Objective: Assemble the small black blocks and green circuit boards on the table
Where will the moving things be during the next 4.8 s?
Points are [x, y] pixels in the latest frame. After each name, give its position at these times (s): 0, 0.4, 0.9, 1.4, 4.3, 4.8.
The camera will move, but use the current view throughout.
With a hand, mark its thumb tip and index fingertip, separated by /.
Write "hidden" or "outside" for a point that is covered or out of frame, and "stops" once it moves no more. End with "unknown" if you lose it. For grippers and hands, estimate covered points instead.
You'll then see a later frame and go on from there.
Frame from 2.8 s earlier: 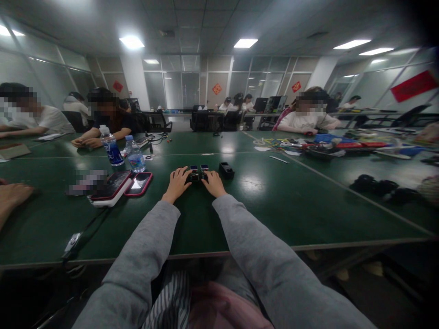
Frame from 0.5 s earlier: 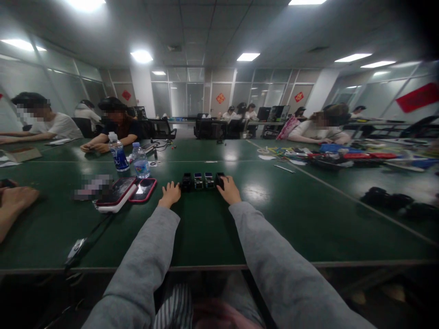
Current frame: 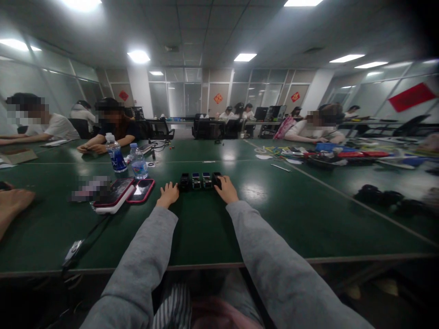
black block with green panel: [217, 180] [216, 179] [218, 180] [217, 180] hidden [355, 223]

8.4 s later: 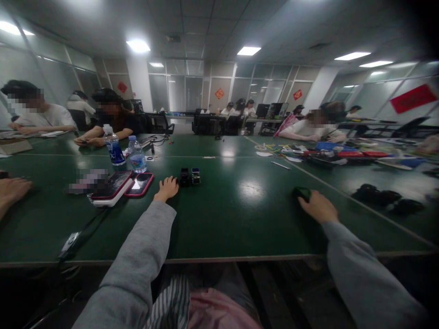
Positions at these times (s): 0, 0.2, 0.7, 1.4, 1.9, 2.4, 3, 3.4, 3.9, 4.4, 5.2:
black block with green panel: [302, 195] [226, 190] [189, 199] stops
green circuit board module: [196, 176] [196, 176] [196, 176] [197, 175] [198, 175] [199, 175] [201, 175] [205, 175] stops
left hand: [178, 184]/[177, 179] [178, 184]/[177, 179] [178, 184]/[177, 180] [175, 181]/[178, 176] [182, 175]/[183, 172] [189, 179]/[186, 173] [187, 177]/[187, 172] [183, 184]/[183, 180] stops
right hand: [287, 195]/[294, 190] [229, 196]/[227, 184] [200, 183]/[199, 174] [200, 186]/[196, 176] [201, 186]/[197, 177] [202, 185]/[199, 177] [203, 184]/[203, 178] [205, 183]/[205, 178] stops

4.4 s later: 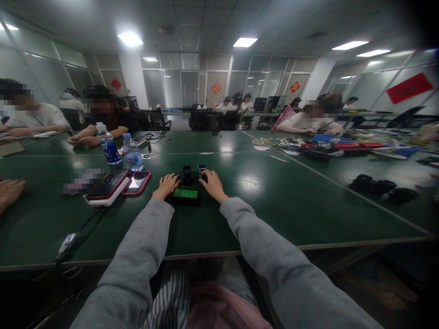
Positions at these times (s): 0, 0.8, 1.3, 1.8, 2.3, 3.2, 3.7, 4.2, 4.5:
green circuit board module: [202, 171] [202, 171] [202, 171] [202, 172] [203, 172] [213, 173] [330, 198] [352, 208] [352, 208]
right hand: [201, 180]/[202, 174] [201, 180]/[203, 174] [201, 180]/[204, 174] [202, 180]/[203, 174] [202, 179]/[204, 174] [216, 180]/[216, 175] [341, 208]/[336, 196] [282, 180]/[286, 168] [192, 181]/[190, 173]

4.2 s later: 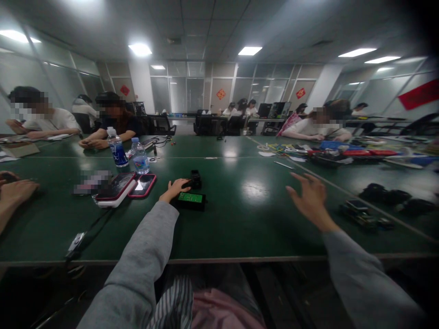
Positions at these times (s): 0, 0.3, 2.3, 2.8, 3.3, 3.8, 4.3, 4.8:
black block casing: [195, 178] [197, 174] hidden hidden [335, 205] [207, 181] [199, 181] [200, 180]
right hand: [289, 187]/[293, 175] [198, 185]/[196, 177] unknown

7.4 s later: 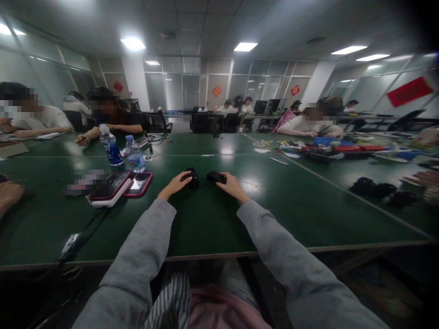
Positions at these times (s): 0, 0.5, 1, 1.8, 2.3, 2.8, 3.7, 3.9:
left hand: [191, 178]/[192, 172] [191, 178]/[192, 172] [192, 180]/[192, 172] [193, 187]/[192, 171] [196, 186]/[191, 169] [201, 187]/[187, 169] [203, 181]/[193, 168] [203, 179]/[194, 166]
right hand: [218, 183]/[220, 174] [218, 175]/[220, 176] [215, 181]/[220, 170] [210, 185]/[213, 171] [210, 184]/[212, 171] [210, 184]/[212, 171] [212, 182]/[214, 170] [213, 182]/[216, 170]

